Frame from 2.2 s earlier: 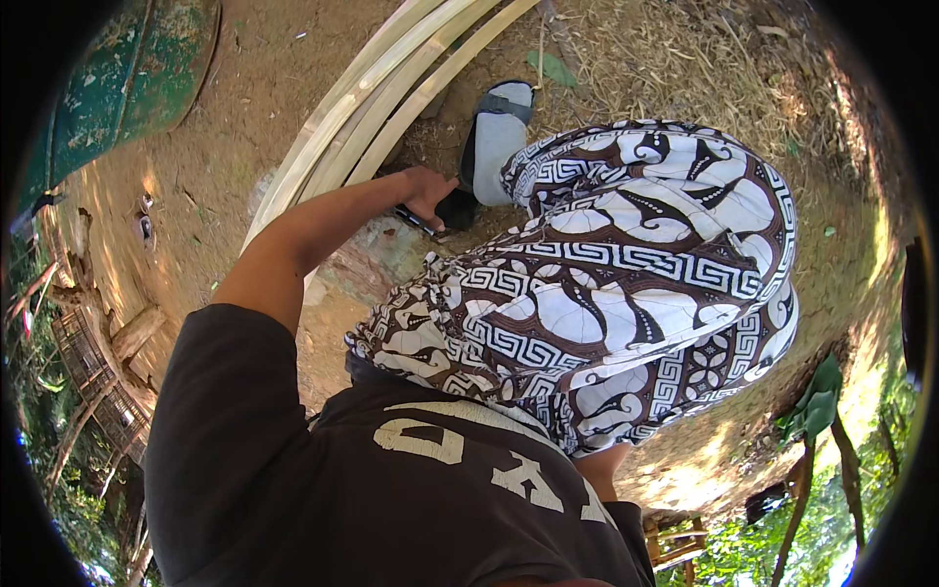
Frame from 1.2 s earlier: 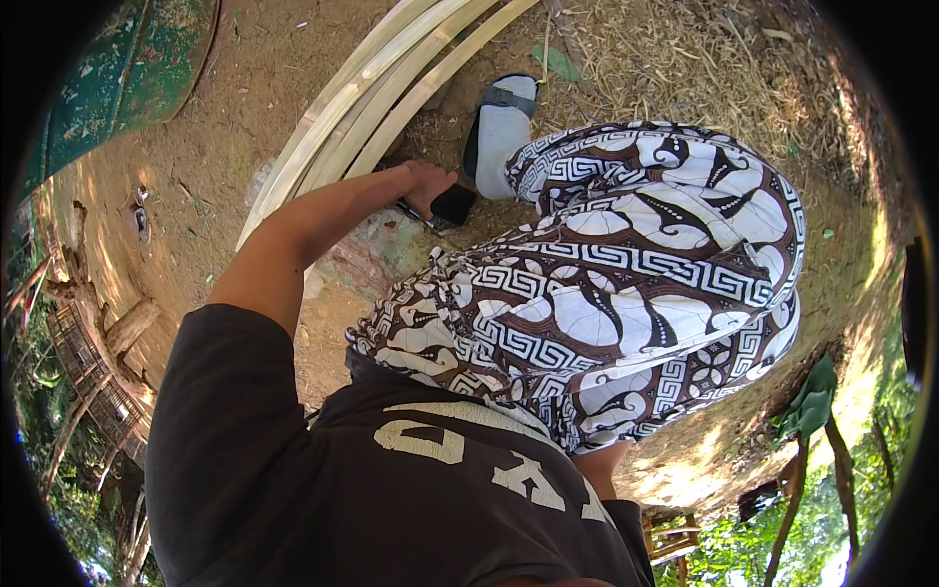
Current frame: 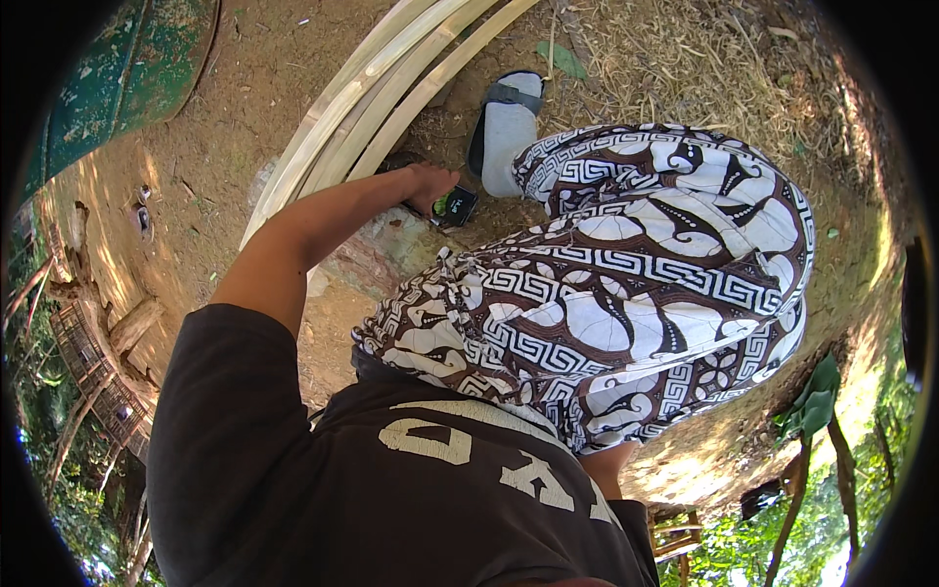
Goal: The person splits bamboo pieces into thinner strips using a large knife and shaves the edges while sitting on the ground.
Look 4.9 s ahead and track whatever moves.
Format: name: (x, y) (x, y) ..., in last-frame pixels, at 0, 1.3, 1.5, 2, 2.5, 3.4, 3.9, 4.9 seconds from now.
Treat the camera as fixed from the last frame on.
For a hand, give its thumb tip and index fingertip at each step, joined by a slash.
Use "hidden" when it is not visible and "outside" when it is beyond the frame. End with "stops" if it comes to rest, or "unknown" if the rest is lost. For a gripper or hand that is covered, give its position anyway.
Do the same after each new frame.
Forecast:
wide bamboo strip: (357, 85) (357, 85) (357, 85) (401, 44) outside (843, 186) (803, 157) (749, 58)
large machete knife: hidden hidden hidden hidden (794, 323) (748, 110) (873, 223) (834, 127)
left hand: (426, 216)/(447, 182) (438, 206)/(433, 196) (465, 121)/(458, 99) (385, 78)/(368, 70) (371, 43)/(374, 58) (830, 194)/(789, 236) (743, 171)/(717, 204) (729, 53)/(742, 127)
right hand: (614, 416)/(608, 433) (615, 396)/(608, 413) (620, 385)/(612, 402) (659, 338)/(652, 357) (746, 339)/(731, 364) (790, 264)/(799, 274) (835, 261)/(829, 269) (775, 176)/(751, 198)

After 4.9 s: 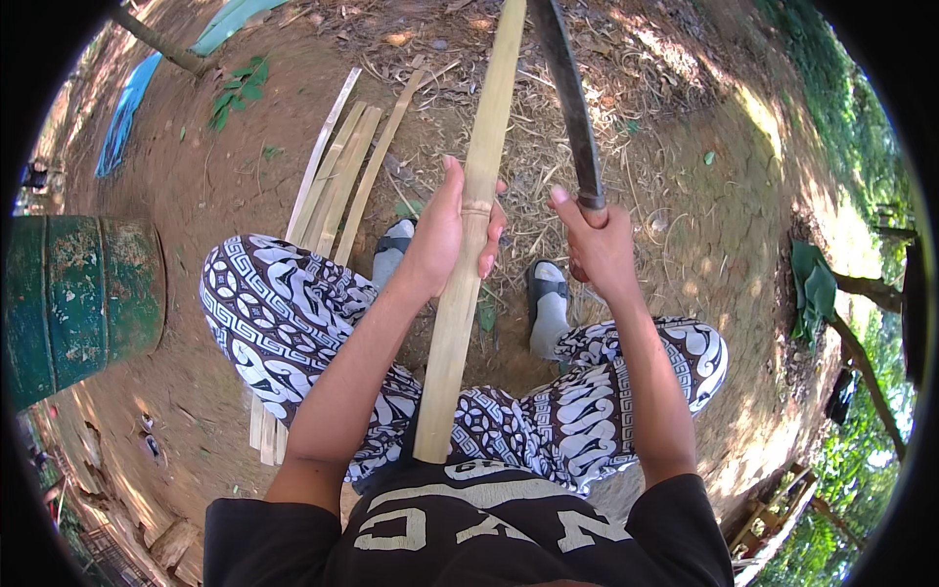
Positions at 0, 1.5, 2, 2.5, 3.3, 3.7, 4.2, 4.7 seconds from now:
wide bamboo strip: (489, 132) (546, 287) (540, 306) (544, 302) (511, 272) (513, 280) (520, 275) (530, 274)
large machete knife: (572, 110) (520, 231) (494, 243) (426, 261) (480, 246) (507, 238) (530, 239) (560, 245)
left hand: (451, 158)/(504, 189) (321, 334)/(423, 422) (376, 395)/(418, 439) (396, 425)/(413, 438) (291, 318)/(368, 395) (291, 323)/(377, 399) (288, 327)/(374, 403) (318, 343)/(382, 413)
right hand: (556, 193)/(559, 222) (518, 335)/(532, 352) (531, 346)/(538, 347) (509, 357)/(527, 370) (497, 337)/(504, 336) (514, 325)/(521, 332) (528, 318)/(534, 330) (538, 312)/(540, 320)

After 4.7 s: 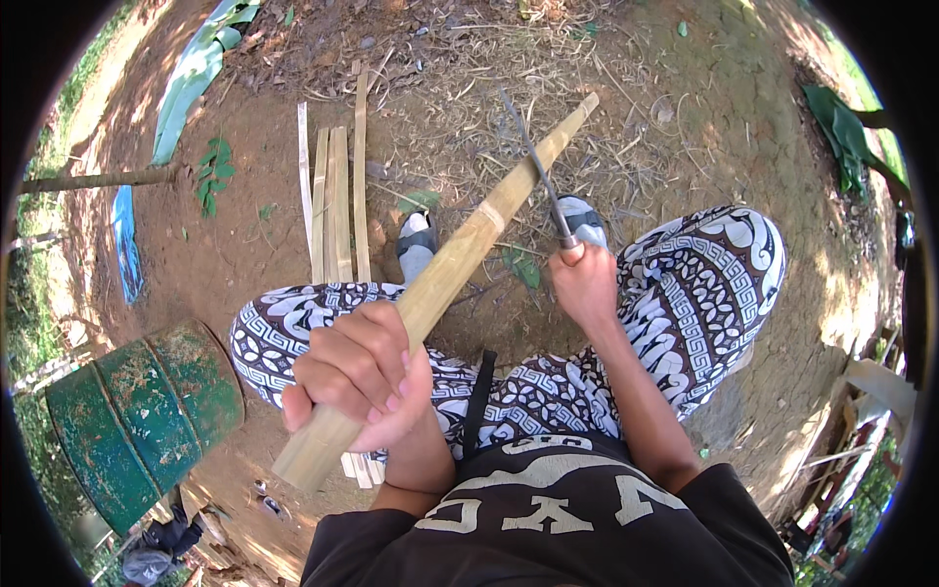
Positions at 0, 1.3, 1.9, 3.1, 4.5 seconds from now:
wide bamboo strip: (472, 238) (466, 238) (433, 240) (462, 241) (426, 236)
large machete knife: (544, 179) (410, 219) (441, 213) (370, 246) (449, 187)
left hand: (275, 393)/(374, 428) (270, 384)/(361, 421) (250, 360)/(321, 390) (274, 397)/(358, 424) (250, 350)/(311, 379)
right hand: (551, 257)/(558, 264) (493, 296)/(504, 301) (499, 281)/(509, 282) (486, 293)/(507, 299) (496, 275)/(505, 278)

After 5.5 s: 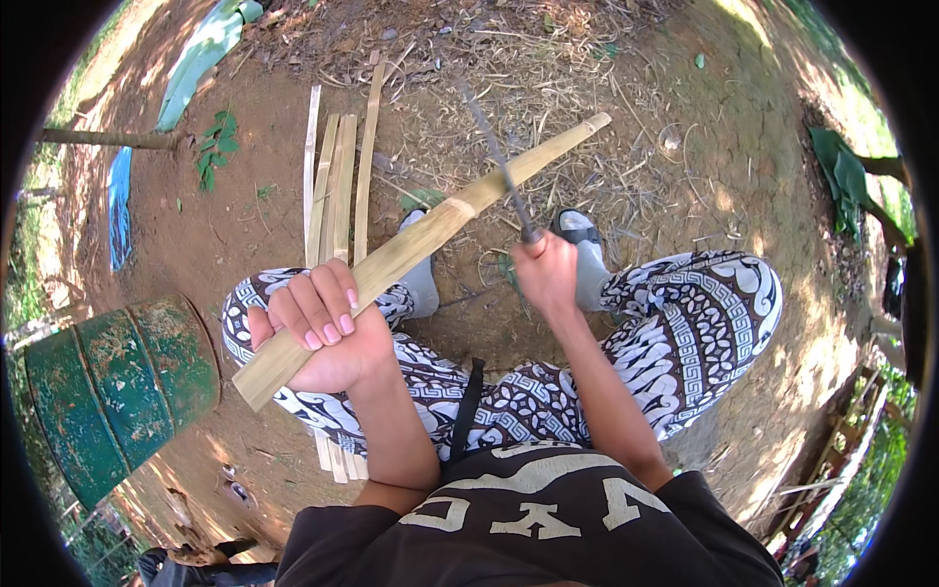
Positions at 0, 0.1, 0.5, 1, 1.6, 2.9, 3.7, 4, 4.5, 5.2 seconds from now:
wide bamboo strip: (440, 223) (434, 228) (439, 223) (468, 239) (491, 251) (473, 251) (455, 254) (482, 248) (464, 250) (477, 232)
large machete knife: (502, 164) (441, 207) (549, 167) (556, 178) (594, 173) (443, 215) (496, 185) (371, 233) (459, 190) (443, 190)
left hand: (251, 312)/(305, 350) (252, 312)/(309, 352) (253, 305)/(324, 357) (303, 381)/(361, 390) (394, 443)/(389, 395) (382, 415)/(384, 373) (338, 383)/(359, 372) (349, 382)/(373, 379) (330, 357)/(370, 381) (314, 342)/(373, 376)
right hand: (524, 246)/(530, 251) (513, 253)/(518, 255) (543, 245)/(549, 252) (560, 265)/(569, 274) (604, 260)/(615, 270) (504, 319)/(521, 326) (534, 302)/(545, 312) (482, 322)/(501, 326) (515, 285)/(527, 292) (505, 288)/(521, 297)

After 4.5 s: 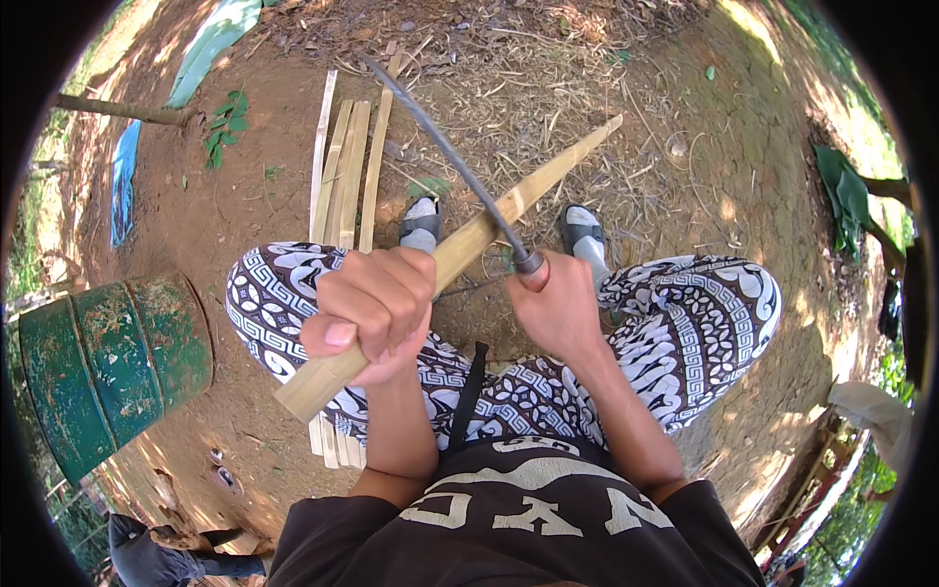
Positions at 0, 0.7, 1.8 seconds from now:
wide bamboo strip: (480, 230) (493, 214) (479, 210)
large machete knife: (469, 179) (454, 179) (597, 189)
left hand: (342, 328)/(377, 360) (327, 312)/(381, 354) (285, 293)/(345, 347)
right hand: (521, 275)/(532, 283) (511, 277)/(526, 287) (584, 261)/(586, 276)

